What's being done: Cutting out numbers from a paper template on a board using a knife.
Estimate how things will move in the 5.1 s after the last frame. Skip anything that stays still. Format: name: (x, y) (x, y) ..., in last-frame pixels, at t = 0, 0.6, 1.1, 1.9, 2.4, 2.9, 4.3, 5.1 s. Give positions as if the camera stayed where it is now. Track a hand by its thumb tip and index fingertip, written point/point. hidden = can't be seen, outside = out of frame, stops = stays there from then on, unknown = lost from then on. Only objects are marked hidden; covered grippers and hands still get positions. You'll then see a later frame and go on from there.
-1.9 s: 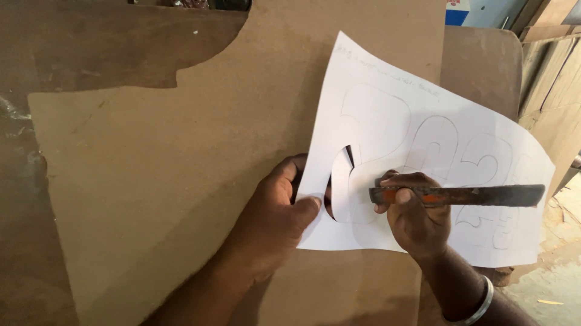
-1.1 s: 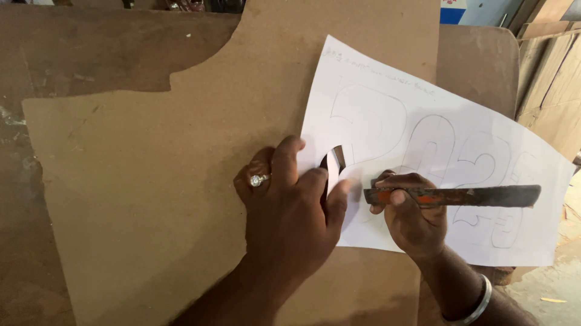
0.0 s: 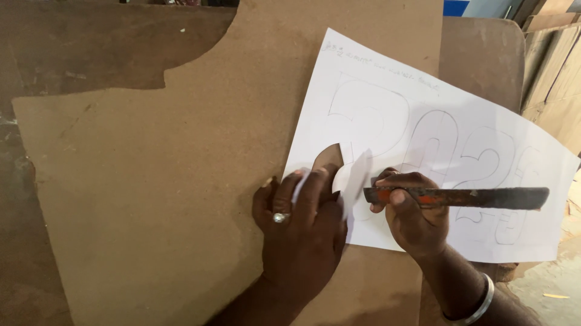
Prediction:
white paper number template: (438, 166) (443, 167) (443, 167) (451, 171) (416, 194) (396, 164) (385, 118) (383, 115)
long metal knife with orange patch: (457, 197) (467, 196) (475, 195) (479, 218) (410, 283) (441, 259) (432, 196) (401, 168)
small curved white paper cutout: (356, 181) (370, 185) (349, 242) hidden hidden hidden hidden hidden
left hand: (340, 211)/(336, 202) (345, 211)/(341, 200) (337, 276)/(335, 251) (348, 230)/(349, 174) (322, 300)/(312, 250) (310, 294)/(315, 280) (326, 270)/(301, 182) (331, 266)/(297, 179)
right hand: (397, 195)/(382, 187) (417, 188)/(399, 184) (422, 189)/(404, 184) (415, 197)/(404, 185) (360, 260)/(361, 246) (377, 230)/(379, 218) (357, 200)/(356, 191) (337, 189)/(336, 180)

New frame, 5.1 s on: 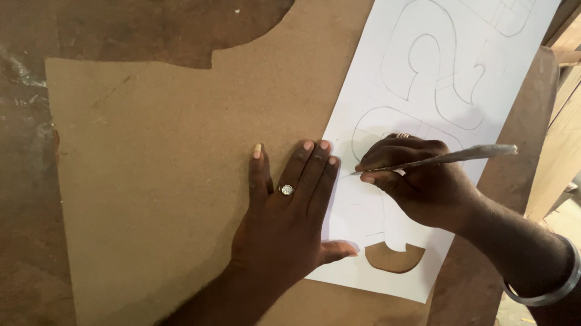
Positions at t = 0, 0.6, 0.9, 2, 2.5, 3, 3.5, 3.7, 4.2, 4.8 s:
long metal knife with orange patch: (436, 160) (415, 155) (416, 151) (433, 147) (447, 153) (457, 159) (464, 171) (464, 177) (465, 189) (463, 203)
right hand: (366, 179)/(365, 171) (359, 176)/(357, 174) (362, 175)/(360, 172) (375, 179)/(373, 176) (388, 180)/(384, 180) (392, 184)/(392, 187) (396, 194)/(397, 197) (396, 199)/(397, 202) (398, 209)/(400, 214) (401, 223)/(402, 228)

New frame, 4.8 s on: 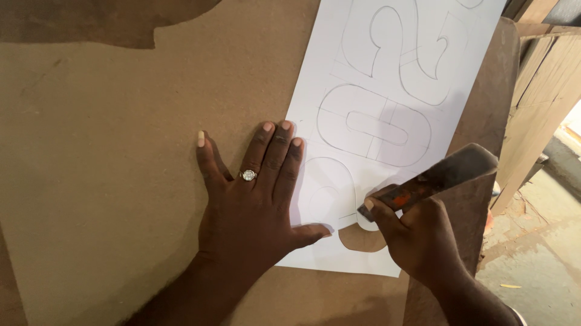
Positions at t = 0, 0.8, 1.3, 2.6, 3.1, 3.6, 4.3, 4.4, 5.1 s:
long metal knife with orange patch: (428, 183) (442, 172) (452, 229) (450, 247) (443, 242) (442, 242) (432, 247) (431, 246) (450, 245)
left hand: (328, 238)/(292, 142) (328, 235)/(293, 142) (332, 235)/(300, 149) (354, 272)/(327, 210) (357, 273)/(329, 209) (357, 272)/(330, 208) stops
right hand: (371, 205)/(373, 210) (373, 189)/(366, 190) (399, 187)/(395, 176) (402, 224)/(390, 225) (392, 221)/(382, 223) (386, 222)/(378, 226) (374, 230)/(368, 233) (376, 231)/(370, 232) (397, 224)/(387, 226)

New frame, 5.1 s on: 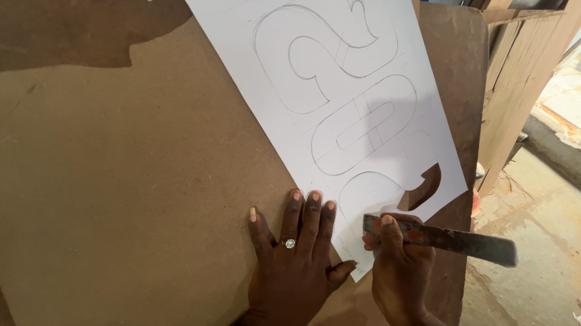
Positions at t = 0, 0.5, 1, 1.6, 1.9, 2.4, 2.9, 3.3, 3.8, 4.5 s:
long metal knife with orange patch: (439, 238) (435, 237) (429, 241) (448, 227) (443, 211) (428, 202) (423, 196) stops
right hand: (389, 219)/(380, 220) (382, 220)/(375, 221) (373, 225)/(368, 228) (394, 214)/(385, 217) (392, 195)/(383, 197) (365, 200)/(360, 203) (364, 191)/(358, 197) (364, 188)/(358, 193) (365, 186)/(359, 191) (356, 194)/(353, 198)

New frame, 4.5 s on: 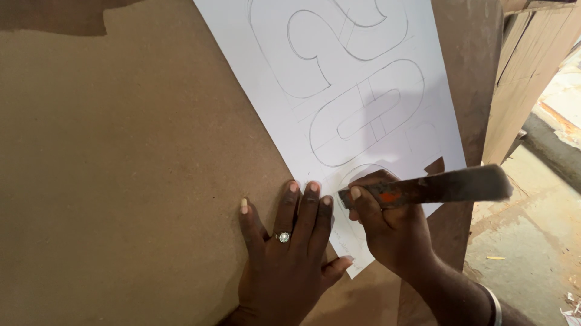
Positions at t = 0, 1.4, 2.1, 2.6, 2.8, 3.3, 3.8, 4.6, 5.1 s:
white paper number template: (347, 79) (347, 79) (347, 79) (347, 79) (347, 79) (347, 79) (347, 79) (347, 79) (452, 135)
long metal knife with orange patch: (425, 190) (412, 204) (446, 207) (443, 203) (443, 202) (444, 197) (439, 197) (451, 278) (378, 322)
left hand: (352, 259)/(323, 199) (350, 260)/(323, 199) (346, 261)/(331, 204) (348, 258)/(333, 202) (348, 258)/(333, 202) (348, 261)/(334, 202) (348, 259)/(333, 201) (343, 259)/(332, 205) (336, 220)/(321, 163)
right hand: (354, 191)/(351, 196) (354, 215)/(349, 209) (383, 198)/(379, 197) (382, 191)/(377, 190) (382, 189)/(378, 189) (378, 191)/(374, 193) (372, 196)/(369, 196) (415, 222)/(407, 210) (348, 285)/(341, 268)

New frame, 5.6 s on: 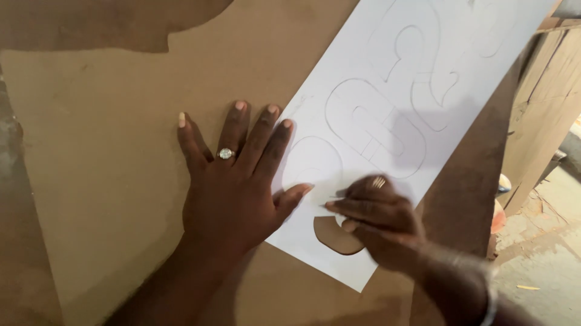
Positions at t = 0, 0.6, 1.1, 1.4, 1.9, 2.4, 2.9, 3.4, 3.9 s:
white paper number template: (395, 98) (380, 97) stops
long metal knife with orange patch: (413, 243) (399, 149) (393, 145) (369, 136) (374, 134) (377, 129) (385, 126) (392, 128) (397, 129)
left hand: (304, 186)/(282, 125) (302, 168)/(286, 119) stops
right hand: (335, 231)/(351, 228) (328, 169)/(327, 158) (326, 166)/(324, 159) (316, 164)/(321, 158) (328, 164)/(324, 162) (327, 164)/(327, 161) (332, 164)/(333, 165) (338, 165)/(338, 164) (339, 165)/(341, 167)

